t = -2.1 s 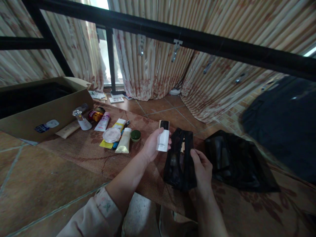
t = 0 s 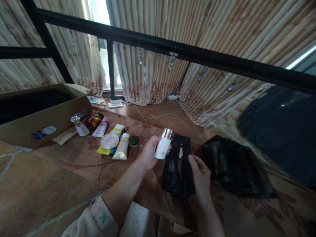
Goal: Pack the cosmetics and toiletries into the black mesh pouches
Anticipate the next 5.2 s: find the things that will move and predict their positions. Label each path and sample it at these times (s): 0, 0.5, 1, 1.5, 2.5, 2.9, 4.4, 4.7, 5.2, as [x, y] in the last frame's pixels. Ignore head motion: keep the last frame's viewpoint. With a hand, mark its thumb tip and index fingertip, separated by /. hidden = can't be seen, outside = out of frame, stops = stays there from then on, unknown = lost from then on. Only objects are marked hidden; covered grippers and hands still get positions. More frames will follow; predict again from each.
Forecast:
left hand: [162, 139]/[172, 141] [163, 139]/[172, 142] [163, 139]/[173, 142] [163, 140]/[171, 144] [162, 132]/[170, 141] [164, 132]/[170, 139] [163, 134]/[168, 144] stops

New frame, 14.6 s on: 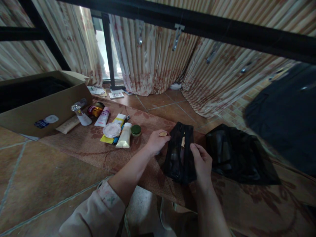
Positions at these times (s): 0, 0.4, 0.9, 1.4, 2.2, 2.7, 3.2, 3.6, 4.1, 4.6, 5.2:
white bottle with rose-gold cap: [162, 136] hidden hidden hidden [162, 138] [164, 129] [198, 146] [172, 141] [175, 143] [179, 145] hidden
small black mesh pouch: [180, 153] [181, 153] [181, 153] [180, 155] [181, 154] [180, 151] [180, 161] [180, 153] stops
left hand: [171, 138]/[170, 137] [172, 132]/[171, 136] [167, 133]/[170, 136] [171, 134]/[164, 142] [161, 147]/[160, 147] [166, 127]/[164, 132] [205, 153]/[200, 155] [173, 145]/[168, 148] [175, 145]/[171, 139] [168, 139]/[162, 134] [172, 161]/[174, 150]
right hand: [192, 144]/[189, 145] [192, 144]/[189, 145] [192, 144]/[189, 145] [190, 145]/[188, 145] [192, 144]/[187, 145] [190, 145]/[187, 144] [193, 149]/[190, 144] [197, 153]/[194, 147] [199, 153]/[195, 148] [210, 148]/[199, 149] [190, 153]/[184, 150]

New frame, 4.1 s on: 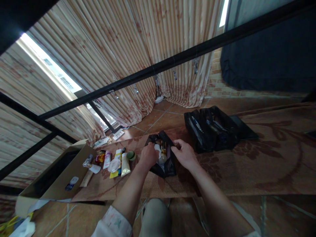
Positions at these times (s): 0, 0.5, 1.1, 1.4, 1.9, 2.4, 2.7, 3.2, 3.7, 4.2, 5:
left hand: [157, 151]/[154, 149] [143, 151]/[143, 149] [150, 165]/[156, 156] [170, 180]/[158, 159] [168, 180]/[160, 161] [167, 179]/[163, 170] [164, 178]/[164, 176] [163, 178]/[164, 176] [164, 175]/[165, 175] [167, 179]/[162, 172] [165, 176]/[158, 162]
right hand: [174, 147]/[171, 145] [176, 140]/[174, 144] [169, 151]/[168, 151] [176, 153]/[175, 154] [175, 175]/[176, 174] [159, 187]/[165, 187] [159, 184]/[164, 186] [156, 176]/[158, 180] [152, 164]/[152, 165] [170, 167]/[170, 172] [173, 176]/[169, 163]

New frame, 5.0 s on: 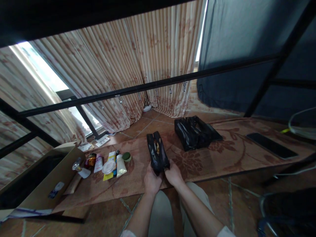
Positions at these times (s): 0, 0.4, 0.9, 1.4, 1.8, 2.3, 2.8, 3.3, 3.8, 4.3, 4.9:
left hand: [161, 172]/[154, 161] [163, 170]/[155, 159] [160, 171]/[156, 164] [160, 171]/[155, 164] [156, 172]/[155, 166] [157, 174]/[156, 167] [156, 174]/[155, 167] [161, 171]/[156, 165] stops
right hand: [168, 170]/[164, 160] [167, 170]/[164, 160] [166, 171]/[165, 159] [166, 172]/[165, 161] [168, 172]/[166, 162] [167, 171]/[167, 163] [167, 171]/[166, 163] [167, 171]/[167, 164] [167, 169]/[168, 168] stops

